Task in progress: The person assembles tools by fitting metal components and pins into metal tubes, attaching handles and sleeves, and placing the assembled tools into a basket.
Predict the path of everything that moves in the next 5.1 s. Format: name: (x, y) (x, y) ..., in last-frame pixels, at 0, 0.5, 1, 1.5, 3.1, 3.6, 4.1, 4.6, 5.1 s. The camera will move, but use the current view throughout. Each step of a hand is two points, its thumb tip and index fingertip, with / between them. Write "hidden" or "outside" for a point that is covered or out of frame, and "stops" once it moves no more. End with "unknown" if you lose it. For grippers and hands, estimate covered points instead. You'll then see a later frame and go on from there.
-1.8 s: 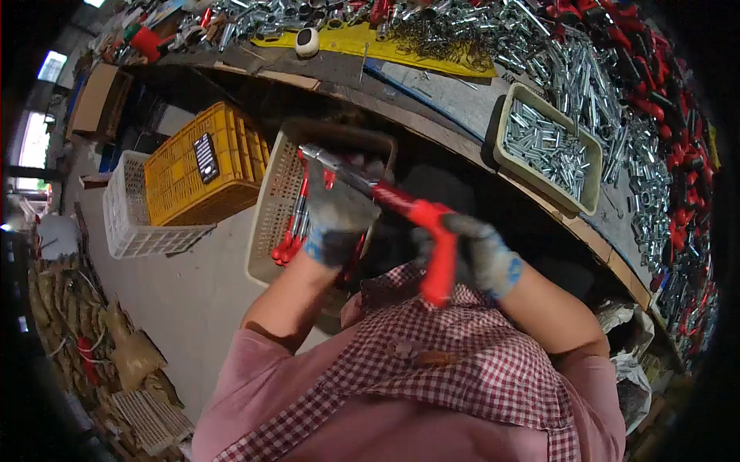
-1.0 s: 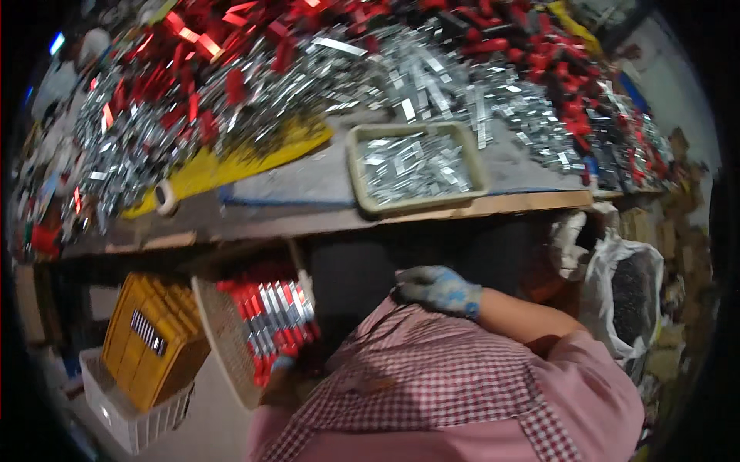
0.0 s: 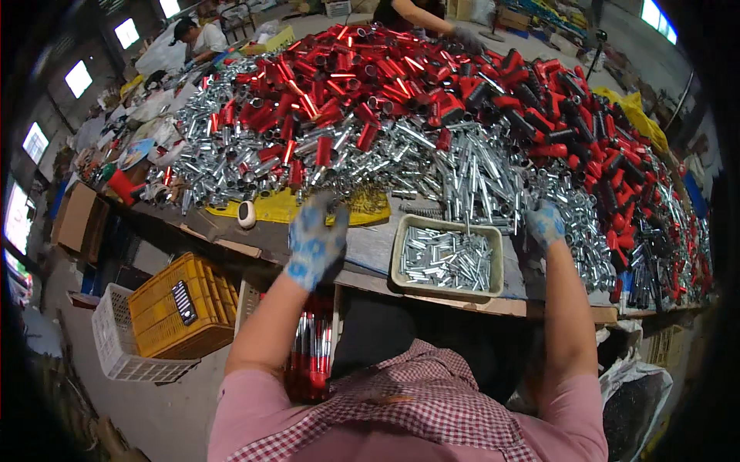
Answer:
steel tube tool body: hidden hidden (415, 235) (466, 312) (534, 251) (500, 302) (492, 308) (507, 263) (507, 265)
thin steel rod: hidden (542, 242) (485, 305) hidden hidden hidden hidden hidden hidden
left hand: (343, 210)/(333, 197) (342, 160)/(332, 146) (412, 229)/(404, 210) (463, 318)/(457, 288) (457, 260)/(447, 240) (453, 297)/(464, 274) (471, 316)/(488, 293) (490, 156)/(481, 142) (491, 124)/(471, 90)
right hand: (527, 210)/(537, 207) (547, 243)/(536, 236) (487, 307)/(475, 305) (475, 336)/(477, 326) (529, 269)/(530, 255) (519, 319)/(516, 294) (493, 319)/(490, 290) (512, 278)/(516, 264) (511, 279)/(514, 266)

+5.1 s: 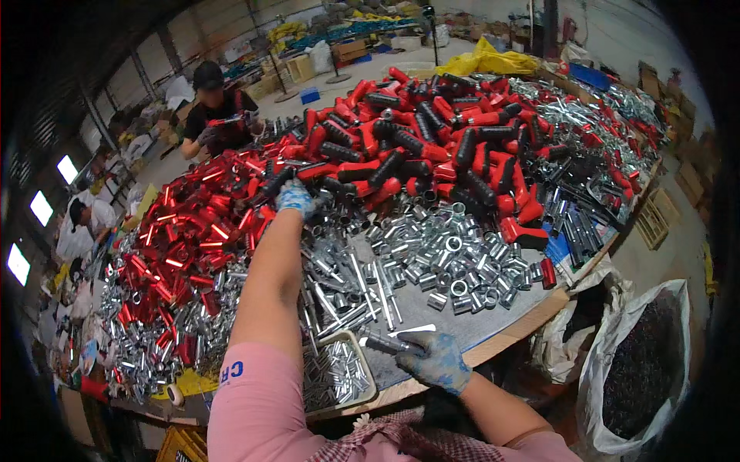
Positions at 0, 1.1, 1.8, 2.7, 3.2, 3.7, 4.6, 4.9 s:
steel tube tool body: (391, 345) (388, 343) (383, 342) (387, 344) (390, 341) (380, 373) (356, 442) (363, 424)
long steel tube: hidden hidden hidden hidden hidden (286, 354) (263, 348) (263, 348)
left hand: (325, 199)/(293, 177) (349, 217)/(337, 208) (268, 318)/(243, 298) (356, 234)/(341, 220) (296, 190)/(297, 189) (265, 354)/(258, 331) (331, 430)/(338, 427) (301, 378)/(295, 363)
right hand: (398, 359)/(402, 339) (395, 360)/(397, 342) (392, 355)/(395, 340) (396, 360)/(400, 340) (396, 354)/(399, 338) (393, 388)/(391, 367) (359, 459)/(358, 446) (377, 445)/(377, 433)

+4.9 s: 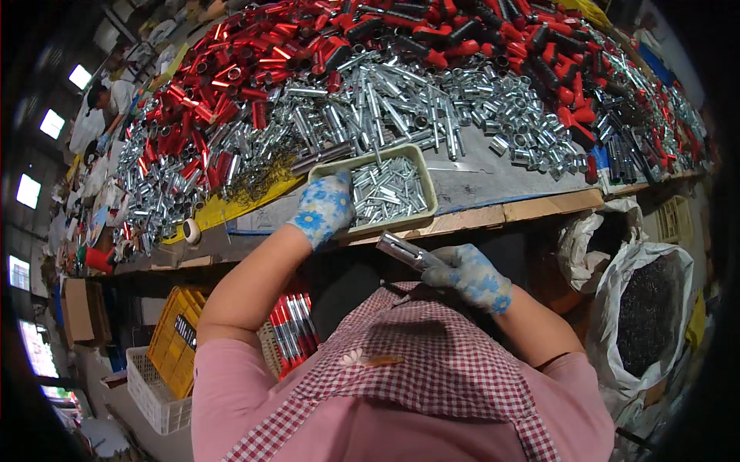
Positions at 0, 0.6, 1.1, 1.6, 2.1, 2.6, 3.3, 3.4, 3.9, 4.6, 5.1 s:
steel tube tool body: (410, 254) (420, 274) (417, 286) (413, 283) (412, 296) (408, 297) (395, 290) (393, 289) (395, 291) (384, 247) (393, 240)
left hand: (348, 199)/(344, 183) (399, 264)/(401, 261) (404, 279)/(397, 272) (397, 290)/(394, 278) (400, 315)/(390, 285) (389, 320)/(382, 289) (381, 308)/(377, 274) (381, 304)/(384, 264) (373, 306)/(379, 285) (233, 165)/(209, 167) (238, 178)/(217, 166)
right hand: (423, 280)/(420, 272) (419, 297)/(418, 288) (408, 309)/(413, 297) (411, 302)/(414, 292) (415, 313)/(413, 281) (415, 320)/(413, 292) (404, 312)/(400, 279) (408, 309)/(395, 273) (409, 318)/(403, 273) (406, 284)/(394, 253) (414, 279)/(405, 247)

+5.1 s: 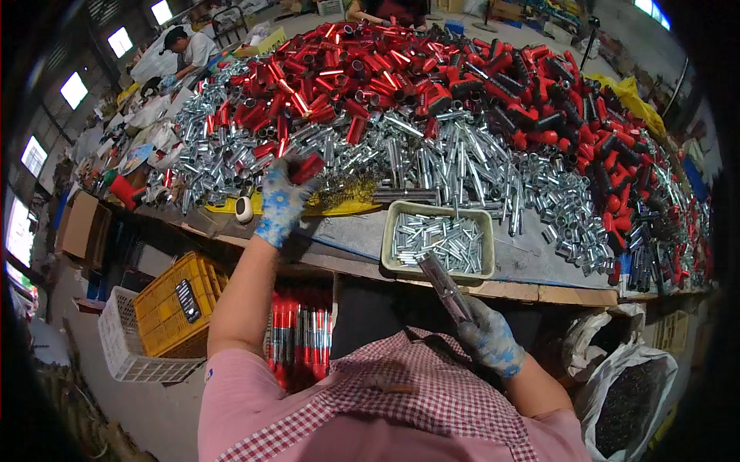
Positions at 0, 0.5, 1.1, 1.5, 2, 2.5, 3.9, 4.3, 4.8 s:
steel tube tool body: (446, 289) (433, 300) (423, 314) (393, 327) (387, 311) (380, 310) hidden hidden hidden
red metal sleeve: (306, 170) (393, 257) (428, 255) (396, 269) (393, 264) (388, 259) (438, 294) (451, 299) (469, 297)
left hand: (313, 182)/(296, 162) (387, 276)/(395, 239) (422, 279)/(438, 278) (393, 289)/(412, 292) (416, 287)/(409, 289) (410, 281)/(402, 283) (446, 318)/(434, 296) (443, 315)/(443, 288) (463, 317)/(466, 291)
right hand: (457, 328)/(452, 298) (451, 335)/(440, 306) (423, 323)/(409, 326) (438, 200)/(439, 191) (412, 161)/(408, 145) (483, 142)/(480, 147) (506, 265)/(510, 252) (491, 306)/(484, 290) (558, 254)/(568, 215)

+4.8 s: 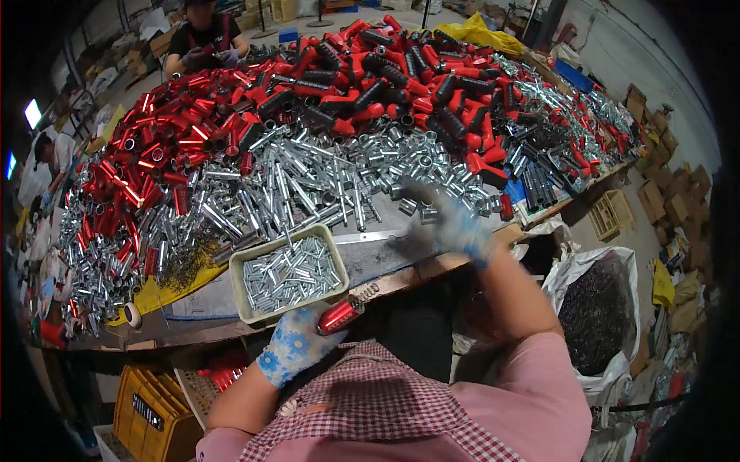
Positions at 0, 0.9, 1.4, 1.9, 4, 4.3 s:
red metal sleeve: (340, 315) (317, 323) (324, 362) (302, 322) (306, 331) (275, 318)
coil spring: (368, 293) (348, 304) hidden hidden hidden hidden
red and black pistol handle: hidden (399, 284) (378, 333) (366, 318) (358, 345) (326, 346)
left hand: (345, 336)/(336, 310) (311, 342)/(301, 320) (315, 386)/(313, 366) (282, 338)/(277, 319) (280, 328)/(279, 319) (206, 292)/(216, 263)
right hand: (421, 230)/(417, 185) (406, 306)/(382, 275) (380, 351)/(351, 347) (362, 339)/(341, 318) (353, 359)/(335, 345) (327, 358)/(304, 314)

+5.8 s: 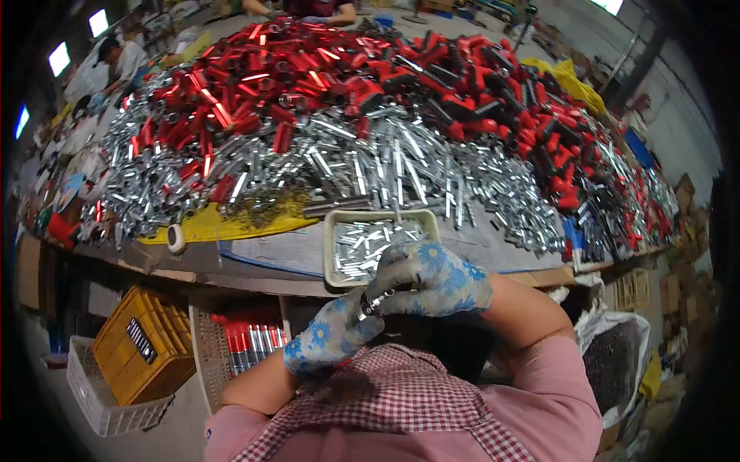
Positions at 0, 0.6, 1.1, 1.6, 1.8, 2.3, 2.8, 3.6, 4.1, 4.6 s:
steel tube tool body: (365, 312) (402, 312) (404, 311) (392, 309) (394, 333) (393, 330) (396, 337) (398, 335) (336, 316) hidden
red metal sleeve: hidden hidden hidden hidden hidden hidden hidden hidden (347, 352) (427, 361)
red and black pistol handle: (341, 364) hidden hidden (351, 369) (356, 376) hidden hidden hidden (367, 363) (428, 334)
short steel nozzle cap: hidden hidden hidden (449, 257) (415, 327) (419, 319) (422, 325) (427, 327) (321, 277) hidden
left hand: (384, 323)/(385, 282) (415, 319)/(425, 294) (422, 323)/(420, 295) (406, 327)/(404, 295) (415, 341)/(415, 313) (418, 344)/(409, 320) (419, 349)/(412, 325) (419, 350)/(415, 325) (351, 294)/(346, 296) (408, 323)/(417, 334)
right hand: (388, 309)/(371, 299) (429, 309)/(408, 290) (423, 190)/(419, 180) (454, 260)/(447, 246) (436, 332)/(414, 334) (440, 324)/(419, 287) (446, 317)/(438, 278) (437, 340)/(423, 298) (420, 350)/(413, 300) (425, 342)/(417, 338)

